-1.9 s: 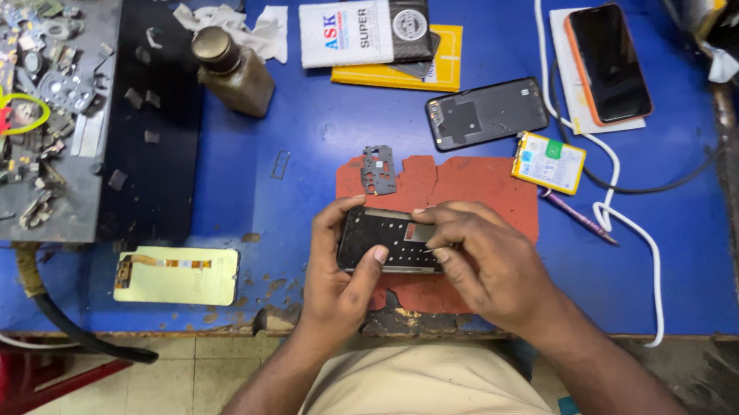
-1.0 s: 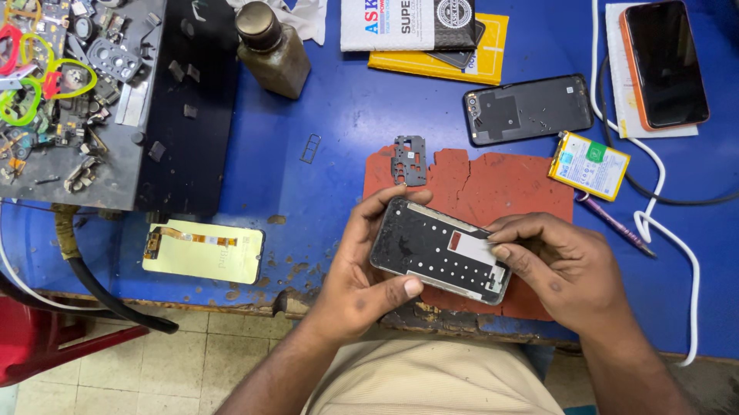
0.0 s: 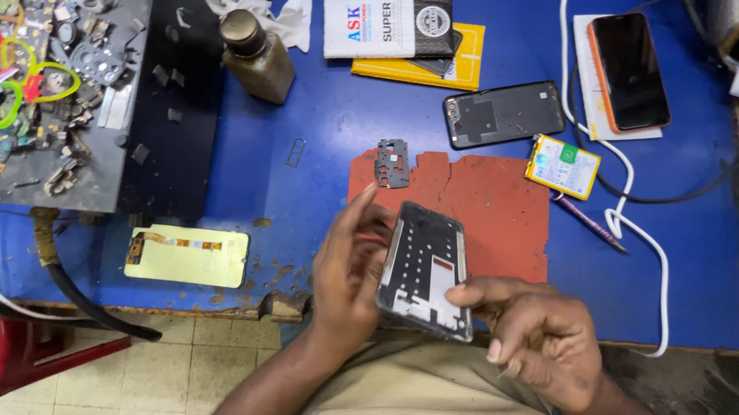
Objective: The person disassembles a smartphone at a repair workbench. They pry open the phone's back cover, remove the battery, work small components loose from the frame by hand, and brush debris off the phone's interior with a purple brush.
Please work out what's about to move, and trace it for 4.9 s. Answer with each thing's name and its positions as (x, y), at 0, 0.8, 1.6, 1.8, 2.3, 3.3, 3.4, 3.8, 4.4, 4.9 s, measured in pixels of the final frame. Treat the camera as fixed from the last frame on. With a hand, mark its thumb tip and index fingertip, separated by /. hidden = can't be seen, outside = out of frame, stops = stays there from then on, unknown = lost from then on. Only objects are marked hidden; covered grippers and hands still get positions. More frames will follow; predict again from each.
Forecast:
black phone frame: (425, 272) (415, 226) (429, 227) stops
thin metal blade: hidden (522, 217) (483, 204) (457, 198) (451, 196) (449, 195) (448, 202) (450, 196) (447, 203) (447, 202)
left hand: (390, 248)/(366, 191) (413, 261)/(399, 156) (418, 249)/(435, 179) (425, 250)/(437, 184) (426, 252)/(435, 188) stops
right hand: (513, 362)/(499, 355) (533, 229)/(524, 209) (494, 209)/(490, 198) (471, 209)/(468, 198) (460, 204)/(463, 193) (459, 205)/(461, 192) (455, 208)/(458, 198) (460, 203)/(462, 192) (457, 210)/(458, 202) (457, 213)/(459, 199)

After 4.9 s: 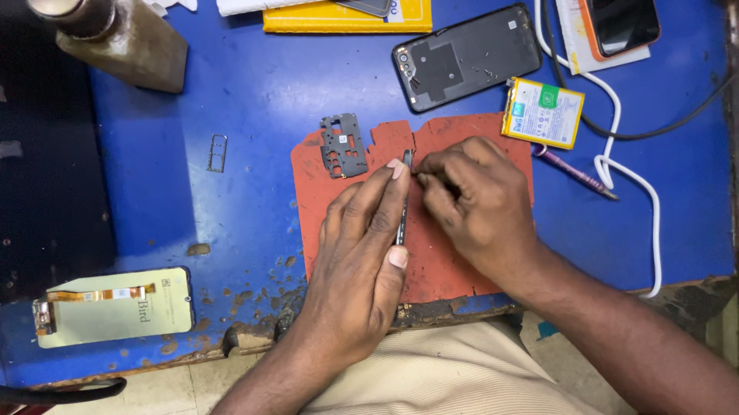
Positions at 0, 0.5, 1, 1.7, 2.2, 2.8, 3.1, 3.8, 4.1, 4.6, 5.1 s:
thin metal blade: (416, 174) (414, 190) (415, 175) (416, 191) (415, 196) (413, 189) (413, 192) (412, 196) (414, 198) (413, 211) (413, 224)
right hand: (429, 185)/(429, 169) (427, 197)/(426, 184) (428, 186)/(428, 171) (427, 197)/(428, 185) (425, 205)/(427, 194) (428, 199)/(430, 185) (428, 202)/(429, 189) (429, 206)/(428, 194) (427, 207)/(428, 194) (424, 220)/(423, 208) (423, 228)/(424, 217)

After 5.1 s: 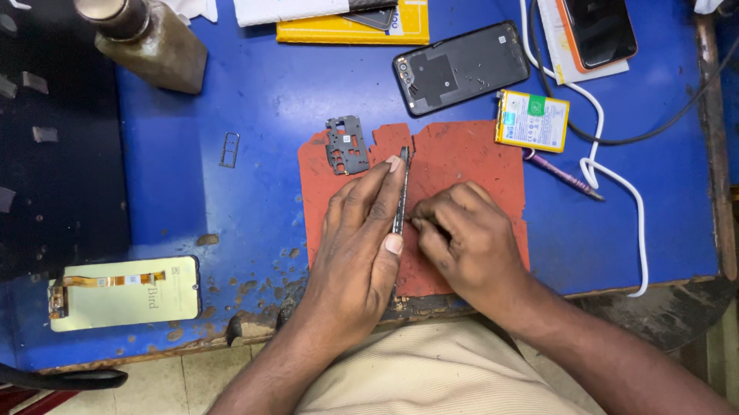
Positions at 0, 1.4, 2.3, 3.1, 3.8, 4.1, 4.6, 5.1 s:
thin metal blade: (411, 220) (409, 228) (410, 222) (408, 226) (408, 230) (408, 234) (407, 249) (409, 245)
right hand: (421, 224)/(422, 214) (421, 235)/(421, 223) (422, 230)/(421, 219) (422, 233)/(421, 220) (422, 240)/(421, 225) (420, 245)/(420, 230) (418, 257)/(419, 244) (421, 255)/(419, 241)

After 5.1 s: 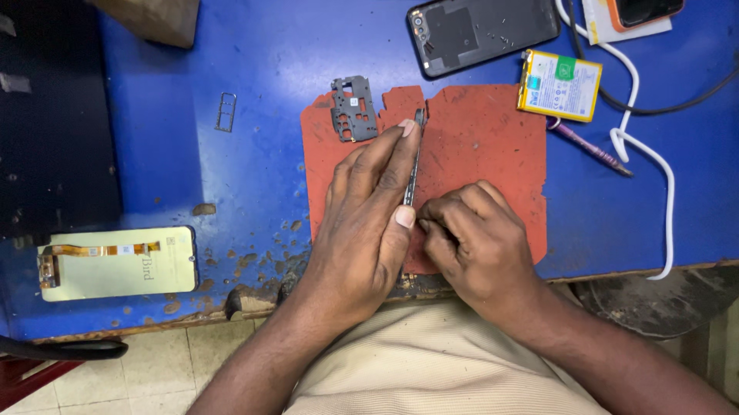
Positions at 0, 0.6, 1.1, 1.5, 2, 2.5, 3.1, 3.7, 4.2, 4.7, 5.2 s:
thin metal blade: (419, 219) (419, 227) (417, 232) (416, 237) (414, 243) (412, 249) (414, 239) (439, 153) (427, 135) (427, 140) (427, 134)
right hand: (431, 230)/(430, 214) (429, 237)/(429, 223) (424, 249)/(425, 234) (420, 259)/(422, 244) (426, 251)/(427, 241) (423, 258)/(422, 246) (426, 248)/(426, 234) (458, 159)/(454, 148) (444, 141)/(441, 126) (442, 144)/(440, 130) (443, 138)/(441, 126)

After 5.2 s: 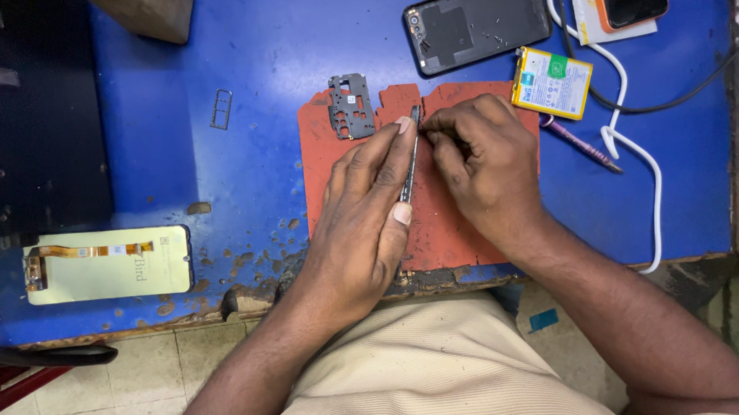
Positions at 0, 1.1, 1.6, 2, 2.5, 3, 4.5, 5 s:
black phone frame: (408, 182) (408, 182) (406, 183) (406, 183) (406, 183) (405, 183) (403, 183) (357, 170)
thin metal blade: (423, 131) (418, 177) (419, 179) (419, 168) (418, 186) (418, 188) (432, 188) (495, 195)
left hand: (402, 207)/(406, 125) (402, 207)/(404, 125) (403, 206)/(406, 126) (402, 204)/(405, 126) (402, 203)/(404, 125) (400, 207)/(403, 123) (393, 208)/(395, 122) (341, 187)/(281, 101)
right hand: (438, 136)/(437, 123) (429, 181)/(428, 168) (431, 186)/(427, 171) (434, 174)/(432, 161) (433, 194)/(428, 180) (432, 194)/(429, 180) (449, 198)/(444, 188) (504, 197)/(504, 188)

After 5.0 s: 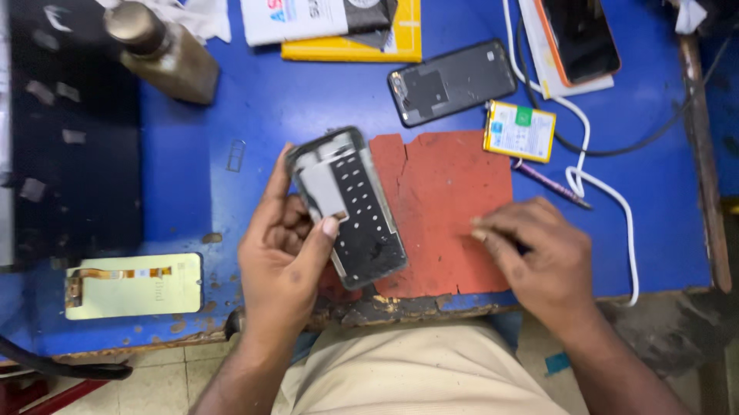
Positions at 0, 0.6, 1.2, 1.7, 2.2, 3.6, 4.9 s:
black phone frame: (348, 207) (317, 254) (322, 259) (307, 365) (292, 275) (193, 281) (225, 292)
thin metal blade: (475, 229) hidden hidden (447, 271) hidden hidden hidden
purple brush: hidden outside outside (140, 314) (336, 211) (322, 194) (334, 198)
left hand: (333, 222)/(285, 151) (310, 310)/(283, 271) outside (122, 327)/(120, 302) (278, 319)/(204, 211) (183, 297)/(144, 247) (104, 367)/(144, 281)
right hand: (485, 232)/(483, 223) (361, 265)/(334, 181) (348, 283)/(314, 206) (362, 383)/(303, 282) (357, 290)/(322, 213) (319, 209)/(310, 204) (327, 243)/(307, 200)

